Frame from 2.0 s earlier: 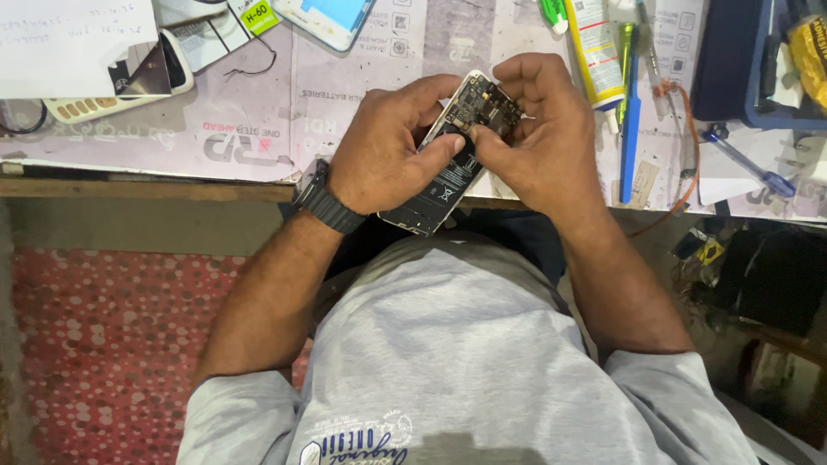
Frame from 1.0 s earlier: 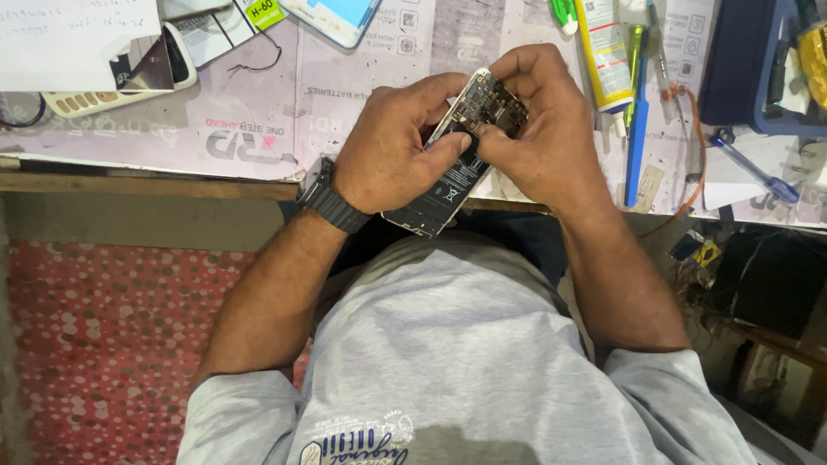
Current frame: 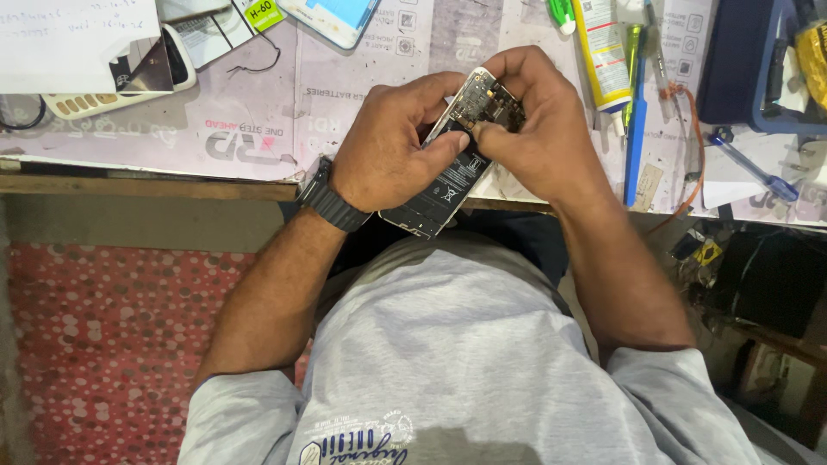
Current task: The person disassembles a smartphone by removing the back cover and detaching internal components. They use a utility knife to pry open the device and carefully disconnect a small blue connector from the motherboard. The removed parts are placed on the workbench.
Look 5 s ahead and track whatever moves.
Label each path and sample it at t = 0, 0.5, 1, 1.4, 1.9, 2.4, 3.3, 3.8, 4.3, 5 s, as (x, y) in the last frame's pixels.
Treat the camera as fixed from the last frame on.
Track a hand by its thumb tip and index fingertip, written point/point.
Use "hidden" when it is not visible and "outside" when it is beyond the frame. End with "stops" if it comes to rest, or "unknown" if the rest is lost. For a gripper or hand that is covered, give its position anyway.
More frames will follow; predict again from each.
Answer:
left hand: (461, 138)/(478, 78) (460, 138)/(477, 78) (460, 138)/(476, 79) (460, 138)/(477, 79) (460, 138)/(478, 79) (458, 138)/(476, 82) (459, 133)/(464, 72) stops
right hand: (483, 128)/(483, 76) (483, 129)/(481, 78) (481, 131)/(480, 78) (486, 129)/(482, 82) (480, 131)/(479, 83) (481, 129)/(478, 82) (482, 131)/(491, 118) (475, 131)/(482, 118) (471, 127)/(484, 118) (508, 139)/(522, 136)

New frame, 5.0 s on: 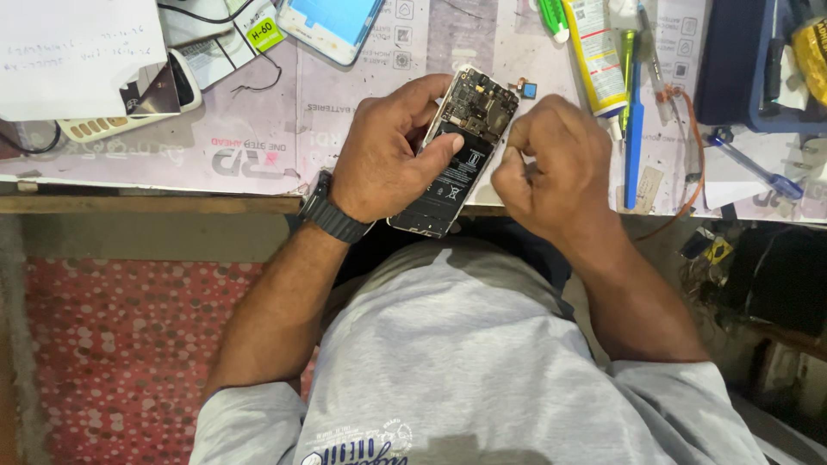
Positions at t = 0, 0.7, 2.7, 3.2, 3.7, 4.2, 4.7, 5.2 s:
right hand: (505, 148)/(519, 144) (483, 126)/(493, 117) (496, 449)/(505, 416) (506, 162)/(522, 156) (494, 170)/(509, 161) (486, 183)/(483, 140) (480, 184)/(483, 148) (535, 146)/(541, 129)

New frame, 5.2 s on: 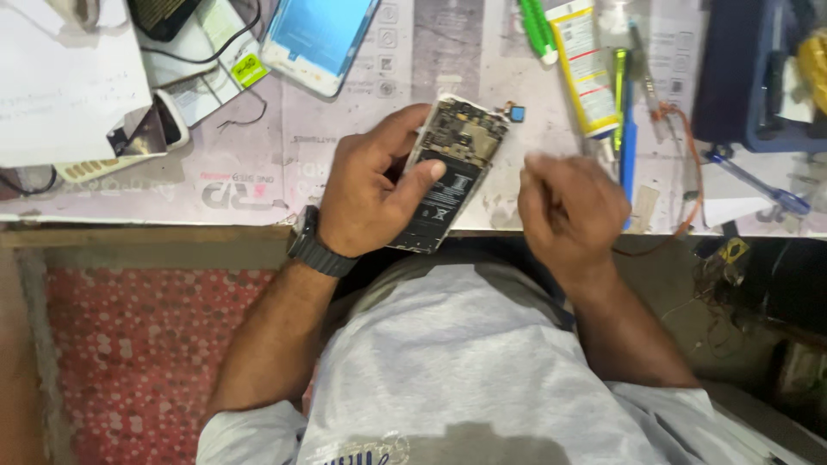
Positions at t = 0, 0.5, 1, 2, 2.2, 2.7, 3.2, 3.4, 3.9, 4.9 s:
opened smartphone with exposed battery and motherboard: (447, 174) (419, 157) (417, 134) (413, 125) stops
small blue square component with flex connector: (516, 114) (515, 109) (517, 138) (503, 184) (502, 183) (501, 190) (503, 192) (504, 191) (503, 189) (484, 174)
left hand: (439, 163)/(437, 105) (418, 131)/(416, 84) (422, 108)/(408, 78) (499, 198)/(502, 163) (498, 198)/(499, 163) (497, 204)/(502, 169) (493, 202)/(502, 172) (495, 202)/(503, 173) (492, 203)/(501, 181) (472, 177)/(464, 155)
right hand: (523, 170)/(528, 156) (518, 117)/(521, 98) (516, 143)/(524, 134) (512, 196)/(512, 169) (508, 199)/(511, 169) (511, 203)/(512, 175) (511, 206)/(512, 178) (512, 204)/(513, 177) (502, 197)/(505, 173) (489, 186)/(485, 188)

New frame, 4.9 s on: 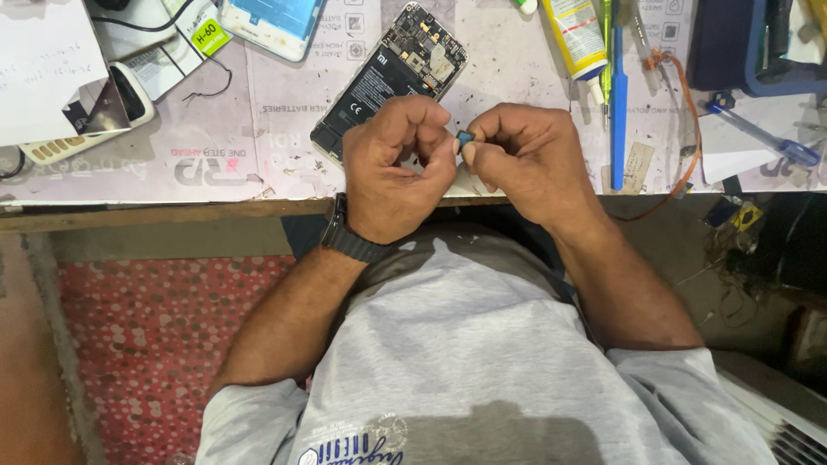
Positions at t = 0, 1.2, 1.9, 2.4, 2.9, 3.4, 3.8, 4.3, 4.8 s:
small blue square component with flex connector: (464, 137) (460, 133) (452, 134) (452, 135) (451, 131) stops
left hand: (452, 141)/(441, 116) (447, 138)/(431, 109) (443, 138)/(430, 103) (440, 136)/(429, 103) (442, 135)/(427, 101) (442, 135)/(425, 102) (441, 134)/(423, 100) (441, 135)/(422, 101) (437, 134)/(418, 96)
right hand: (472, 151)/(469, 153) (475, 138)/(465, 136) (469, 134)/(462, 139) (469, 132)/(466, 132) (464, 135)/(465, 139) (465, 137)/(465, 138) (476, 126)/(467, 134) (461, 133)/(464, 138) (471, 133)/(465, 137)

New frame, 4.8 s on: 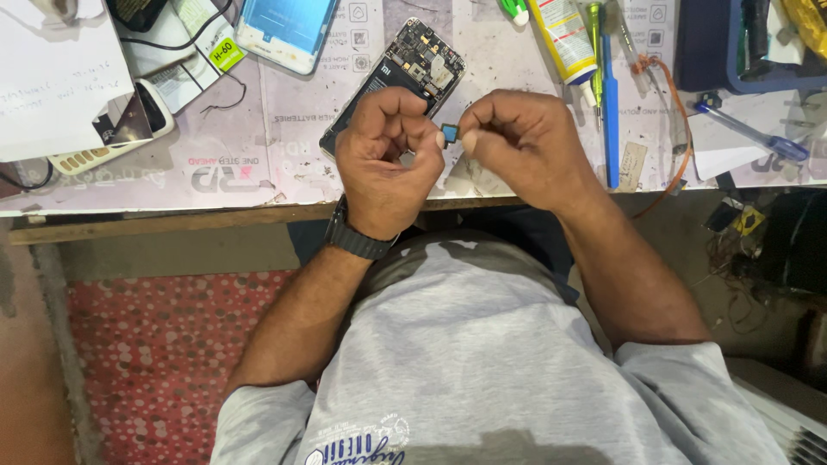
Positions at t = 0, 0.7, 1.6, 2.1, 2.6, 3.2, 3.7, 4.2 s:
small blue square component with flex connector: (448, 133) (449, 134) (453, 134) (450, 134) (449, 132) (386, 90) (454, 132) (447, 136)
green utility knife: (513, 6) (513, 6) (513, 6) (513, 6) (513, 6) (513, 6) (527, 45) (540, 81)
left hand: (438, 138)/(420, 103) (442, 139)/(424, 109) (443, 138)/(425, 108) (440, 137)/(421, 106) (436, 135)/(415, 101) (379, 93)/(354, 64) (440, 137)/(452, 126) (427, 142)/(444, 115)
right hand: (471, 136)/(465, 140) (463, 135)/(463, 140) (470, 129)/(469, 136) (471, 128)/(460, 134) (483, 153)/(491, 146) (433, 132)/(431, 122) unknown

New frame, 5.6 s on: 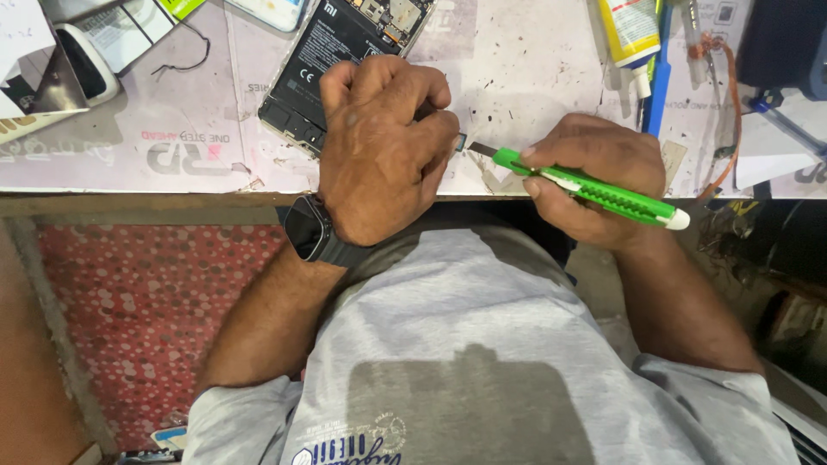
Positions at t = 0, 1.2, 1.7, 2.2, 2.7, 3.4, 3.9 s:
green utility knife: (581, 186) (598, 168) (629, 143) (609, 147) (562, 132) (534, 51) (534, 51)
left hand: (450, 141)/(450, 137) (439, 163)/(406, 202) (442, 185)/(406, 211) (435, 164)/(400, 200) (440, 159)/(412, 190) (430, 162)/(398, 191) (432, 163)/(401, 188)
right hand: (526, 174)/(532, 152) (541, 154)/(550, 129) (595, 133)/(590, 110) (556, 146)/(556, 119) (546, 117)/(538, 81) (459, 139)/(460, 120) (461, 142)/(454, 124)

